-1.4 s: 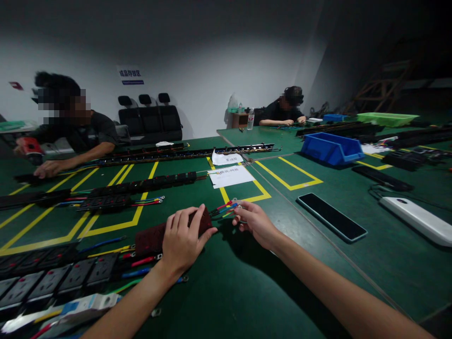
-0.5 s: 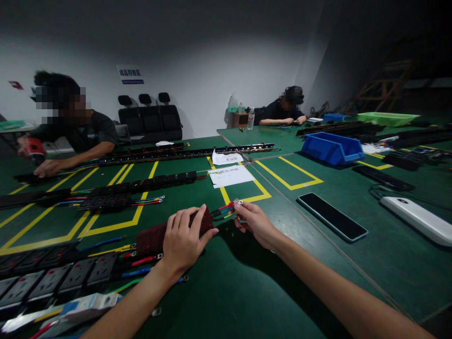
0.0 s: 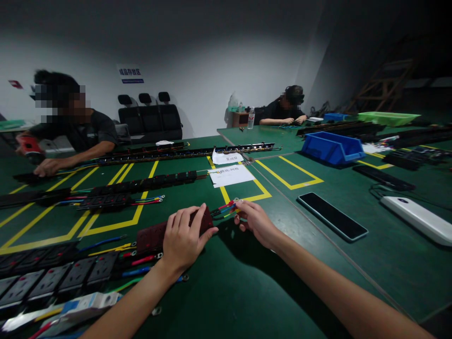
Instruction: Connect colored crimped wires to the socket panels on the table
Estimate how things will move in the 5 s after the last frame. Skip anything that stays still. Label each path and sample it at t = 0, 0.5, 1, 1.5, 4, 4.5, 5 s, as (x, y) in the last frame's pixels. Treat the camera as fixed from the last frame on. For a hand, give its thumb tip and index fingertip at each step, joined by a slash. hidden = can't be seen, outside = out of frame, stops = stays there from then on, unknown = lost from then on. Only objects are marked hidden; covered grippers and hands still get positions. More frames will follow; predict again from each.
dark red socket panel with colored wires: (174, 233) (176, 233) (175, 232) (176, 233) (84, 224) stops
black socket panel with colored wires: (107, 202) (107, 202) (107, 202) (107, 202) (104, 204) (158, 201) (179, 229)
left hand: (215, 228)/(204, 205) (217, 231)/(206, 207) (216, 230)/(205, 206) (218, 232)/(208, 209) (115, 208)/(130, 192) (178, 211)/(190, 183) (198, 230)/(210, 206)

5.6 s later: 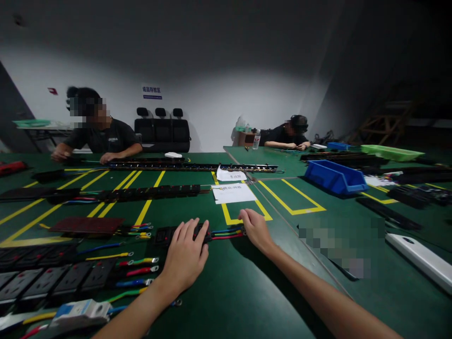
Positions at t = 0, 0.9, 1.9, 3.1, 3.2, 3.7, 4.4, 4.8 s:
right hand: (240, 210)/(238, 221) (237, 220)/(243, 225) (232, 224)/(233, 220) (238, 220)/(235, 212) (240, 219)/(238, 217) (241, 223)/(240, 224) (236, 226)/(232, 212) (228, 239)/(219, 214)

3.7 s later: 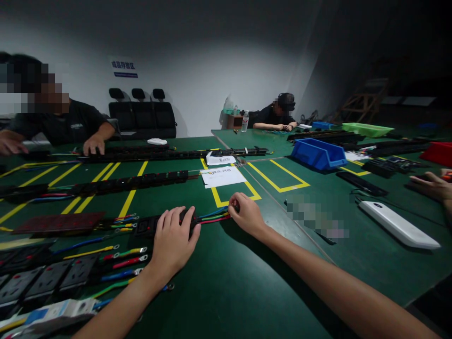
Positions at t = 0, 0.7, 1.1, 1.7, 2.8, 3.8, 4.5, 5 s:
right hand: (231, 206)/(231, 206) (227, 209)/(222, 196) (218, 223)/(208, 198) (209, 236)/(195, 219) (207, 226)/(198, 219) (210, 228)/(199, 221) stops

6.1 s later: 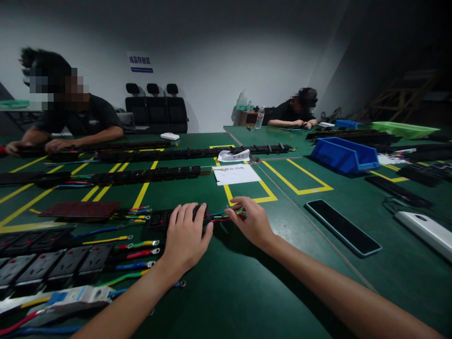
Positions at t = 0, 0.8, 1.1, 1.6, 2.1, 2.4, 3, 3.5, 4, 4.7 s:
black socket panel with colored wires: (178, 219) (184, 223) (182, 225) (182, 223) (187, 224) (192, 221) (198, 226) (192, 225) stops
left hand: (210, 222)/(205, 205) (212, 225)/(208, 206) (210, 224)/(205, 206) (209, 224)/(206, 206) (215, 228)/(210, 206) (218, 231)/(216, 211) (224, 240)/(228, 221) (218, 233)/(217, 208) (211, 228)/(210, 213) (212, 228)/(215, 209)
right hand: (227, 211)/(228, 204) (245, 193)/(244, 189) (249, 190)/(243, 192) (251, 197)/(237, 197) (250, 188)/(241, 194) (249, 190)/(242, 199) (246, 195)/(241, 205) (247, 191)/(242, 198) (248, 190)/(243, 196) (249, 189)/(245, 196)

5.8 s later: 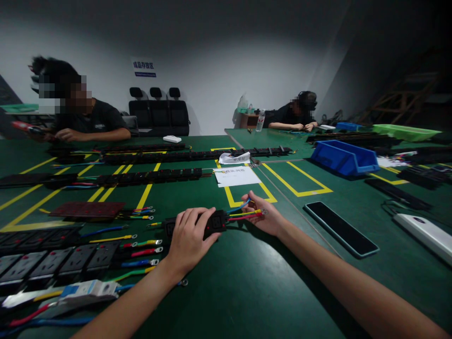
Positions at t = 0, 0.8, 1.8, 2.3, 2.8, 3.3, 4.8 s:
left hand: (214, 231)/(215, 210) (212, 230)/(213, 211) (210, 231)/(217, 218) (217, 229)/(216, 217) (218, 229)/(216, 211) (219, 230)/(215, 209) (215, 228)/(222, 224)

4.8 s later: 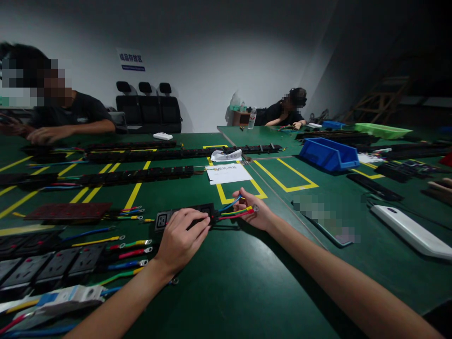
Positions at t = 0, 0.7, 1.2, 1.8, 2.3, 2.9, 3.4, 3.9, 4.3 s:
left hand: (206, 226)/(212, 222) (211, 227)/(205, 206) (209, 228)/(205, 210) (202, 225)/(207, 215) (203, 222)/(208, 218) (203, 222)/(208, 219) (199, 226)/(203, 203) (196, 223)/(199, 204) (195, 223)/(199, 202)

